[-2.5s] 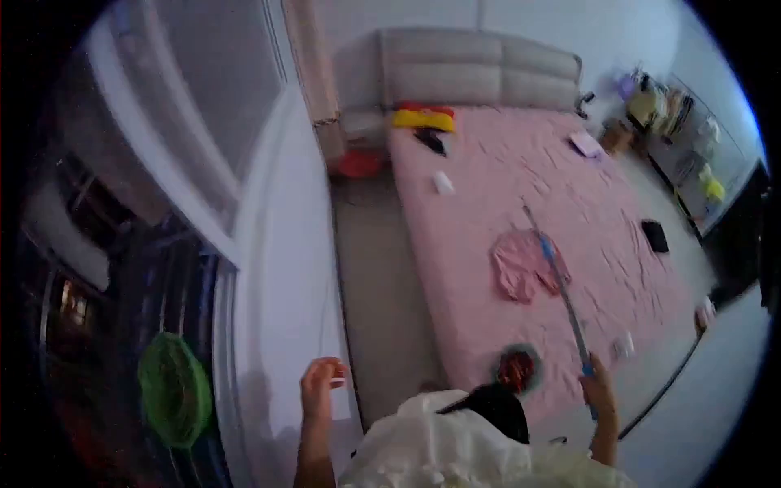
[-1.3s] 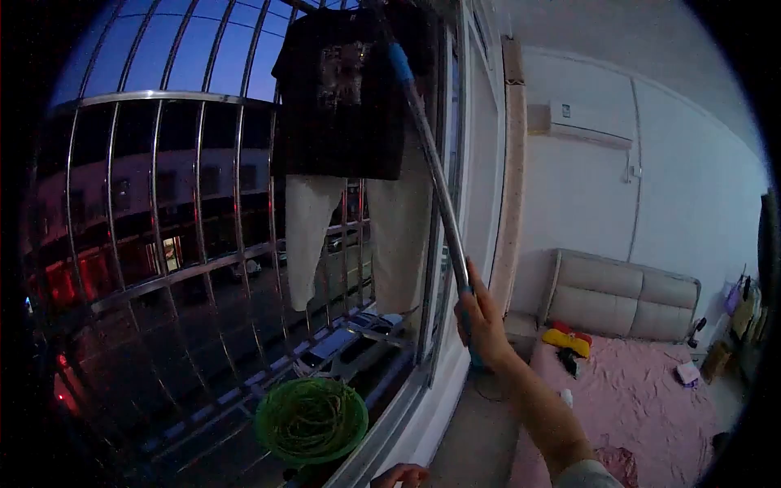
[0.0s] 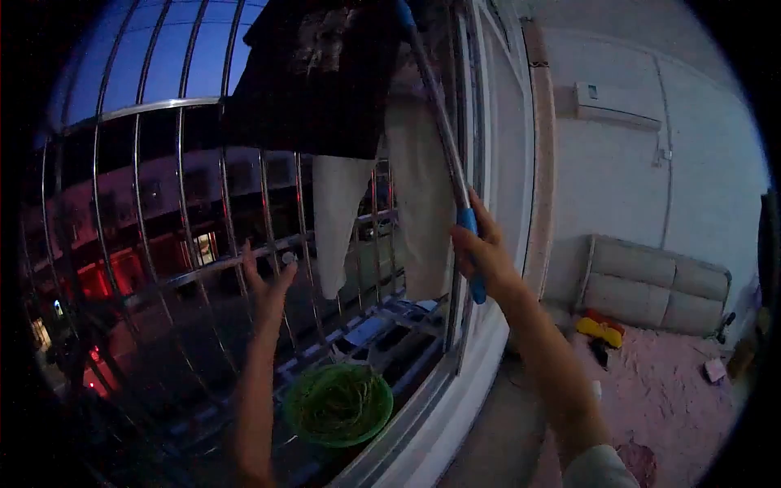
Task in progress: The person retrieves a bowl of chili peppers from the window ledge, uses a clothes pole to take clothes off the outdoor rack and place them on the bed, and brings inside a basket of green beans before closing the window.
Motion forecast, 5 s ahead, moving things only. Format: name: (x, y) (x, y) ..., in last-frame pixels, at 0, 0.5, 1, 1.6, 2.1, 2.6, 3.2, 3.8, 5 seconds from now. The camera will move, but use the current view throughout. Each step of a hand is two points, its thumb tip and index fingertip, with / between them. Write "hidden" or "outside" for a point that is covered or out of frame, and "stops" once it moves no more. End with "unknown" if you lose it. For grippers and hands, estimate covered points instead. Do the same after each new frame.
metal clothes pole with blue grips: (428, 79) (390, 56) (400, 101) (402, 272) (615, 380) outside outside (464, 311) (340, 127)
black printed T-shirt on hanger: (320, 67) (370, 50) (349, 84) (254, 193) (495, 282) (603, 467) outside stops
left hand: (291, 266)/(251, 243) (295, 232)/(254, 211) (296, 206)/(255, 188) (366, 267)/(367, 270) (505, 375)/(504, 391) outside (488, 478)/(488, 481) (451, 482)/(459, 481) outside
right hand: (457, 233)/(470, 192) (402, 193)/(414, 152) (433, 305)/(443, 252) outside/(527, 465) outside outside outside outside/(530, 479) (371, 261)/(387, 231)

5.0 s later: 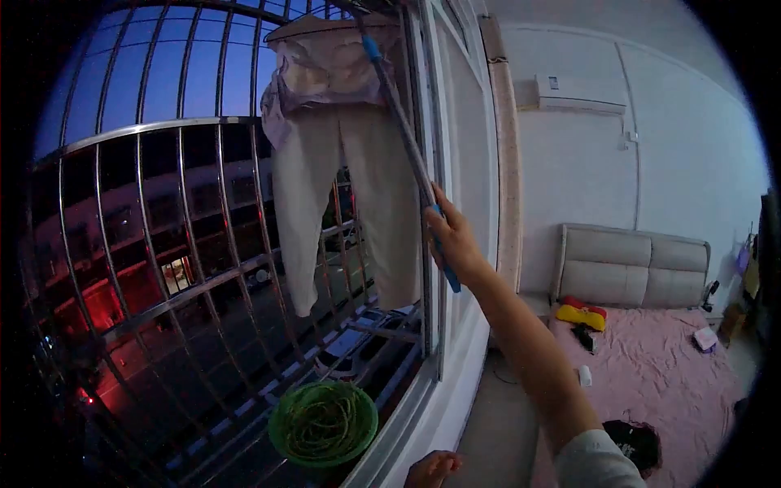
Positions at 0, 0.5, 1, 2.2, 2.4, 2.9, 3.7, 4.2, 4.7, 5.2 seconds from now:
metal clothes pole with blue grips: (395, 104) (383, 93) (373, 63) (420, 259) (495, 274) (644, 358) (645, 471) (649, 407) (478, 240) (439, 145)
lavender bra on hanger: (327, 83) (327, 83) (329, 51) (278, 233) (313, 233) (527, 298) (621, 461) stops
left hand: (451, 461)/(456, 461) (435, 457)/(443, 460) (416, 455)/(418, 452) (338, 255)/(323, 227) (347, 219)/(333, 210) (567, 304)/(561, 296) (607, 457)/(604, 463) (539, 446)/(539, 452) (497, 447)/(508, 453) (437, 467)/(443, 467)
right hand: (428, 213)/(434, 191) (406, 207)/(418, 179) (392, 180)/(406, 149) (515, 462)/(517, 424) (556, 476)/(562, 444) outside/(655, 477) outside outside (564, 403)/(568, 373) (485, 269)/(483, 242)

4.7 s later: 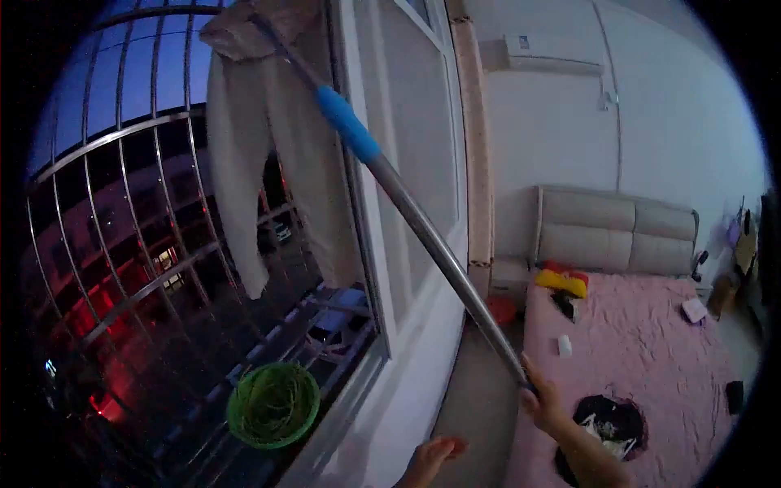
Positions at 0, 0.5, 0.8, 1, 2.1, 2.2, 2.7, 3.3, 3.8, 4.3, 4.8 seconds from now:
metal clothes pole with blue grips: (403, 198) (325, 90) (312, 75) (305, 66) (278, 11) (277, 22) (256, 111) (315, 310) (585, 330) (637, 422) (642, 480)
small cream garment on hanger: (256, 29) (256, 29) (256, 29) (256, 29) outside outside (186, 22) (113, 170) (328, 174) (594, 325) (635, 381)
left hand: (444, 437)/(457, 444) (382, 454)/(390, 453) (372, 453)/(382, 453) (365, 458)/(377, 457) unknown
right hand: (517, 395)/(523, 359) (390, 232)/(392, 198) (366, 193)/(371, 162) (356, 174)/(360, 145) (321, 125)/(325, 106) (326, 143)/(325, 121) (369, 350)/(361, 305) (508, 483)/(501, 454) outside/(613, 477) unknown

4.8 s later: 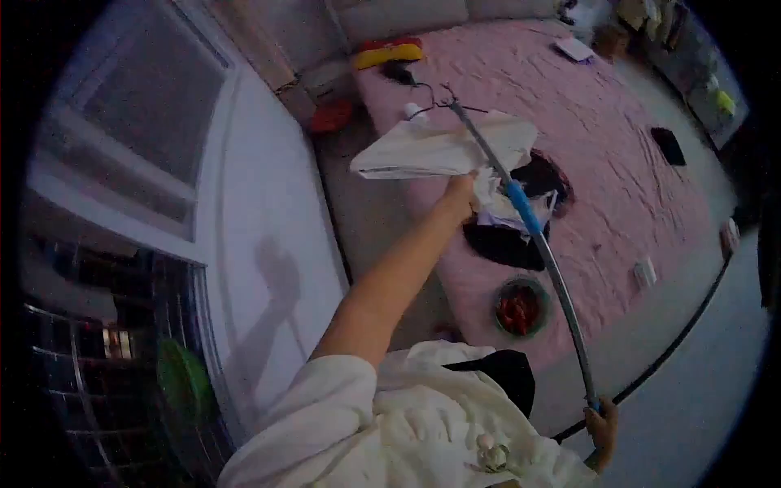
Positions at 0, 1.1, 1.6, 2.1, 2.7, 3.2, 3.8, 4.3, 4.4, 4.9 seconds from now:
metal clothes pole with blue grips: (552, 266) (474, 293) (256, 66) hidden hidden hidden hidden hidden hidden hidden
small cream garment on hanger: (445, 149) (417, 197) stops
left hand: (479, 164)/(487, 171) (248, 291)/(256, 296) (194, 268)/(212, 261) (134, 321)/(146, 316) (120, 378)/(130, 372) (122, 392)/(130, 384) (120, 409)/(125, 398) (90, 394)/(80, 398) (76, 380)/(68, 390) (40, 308)/(40, 311)
right hand: (589, 411)/(593, 404) (503, 460)/(523, 449) (373, 329)/(383, 307) (81, 262)/(75, 233) unknown

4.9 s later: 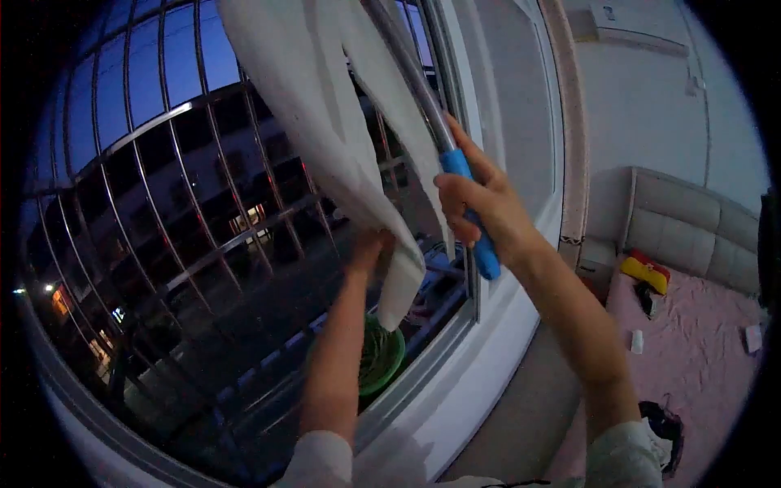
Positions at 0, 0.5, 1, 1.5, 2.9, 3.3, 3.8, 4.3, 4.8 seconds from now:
metal clothes pole with blue grips: (397, 46) (431, 139) (527, 177) (639, 221) (677, 475) (696, 459) (638, 227) (414, 81) (385, 44)
light gray trousers on hanger: (336, 98) (364, 145) (381, 216) (500, 274) (665, 442) stops
left hand: (391, 226)/(370, 218) (450, 207)/(440, 204) (499, 326)/(484, 308) (594, 407)/(592, 405) (634, 444)/(632, 445) (561, 429)/(561, 434) (538, 431)/(542, 436) (458, 432)/(460, 439) (424, 429)/(430, 431)
right hand: (446, 185)/(449, 128) (492, 330)/(496, 250) (570, 380)/(583, 317) (627, 446)/(647, 402) outside unknown

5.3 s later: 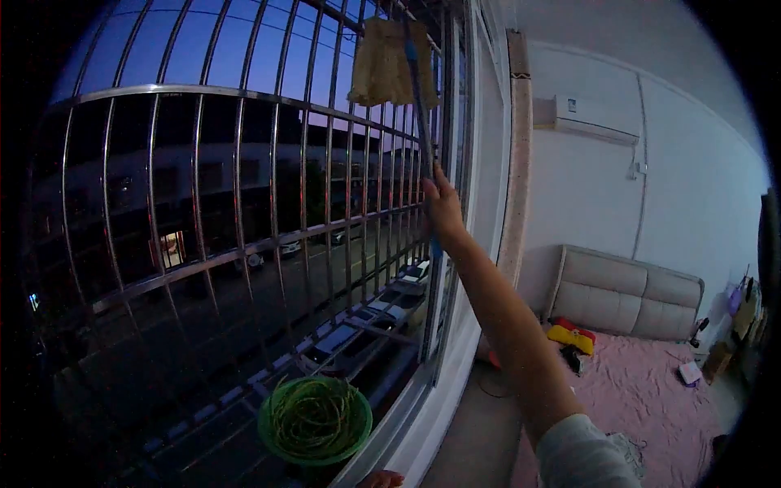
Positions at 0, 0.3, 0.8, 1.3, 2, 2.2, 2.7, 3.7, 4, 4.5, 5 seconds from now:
metal clothes pole with blue grips: (419, 100) (421, 89) (440, 65) (436, 157) (461, 405) (488, 401) (617, 460) (613, 443) (563, 394) outside hidden
yellow dotted garment on hanger: (390, 63) (405, 56) (404, 34) (375, 93) (394, 154) (488, 230) (597, 392) (588, 462) (588, 462) (588, 462) hidden
left hand: (401, 471)/(402, 469) (397, 471)/(397, 466) (388, 472)/(384, 461) (362, 435)/(323, 406) (420, 210)/(394, 198) (506, 252)/(498, 243) (600, 402)/(593, 405) (546, 437)/(544, 436) (580, 398)/(568, 377) outside unknown
right hand: (426, 182)/(436, 164) (424, 164)/(435, 148) (446, 145)/(450, 130) (457, 329)/(467, 294) outside outside outside outside outside outside outside

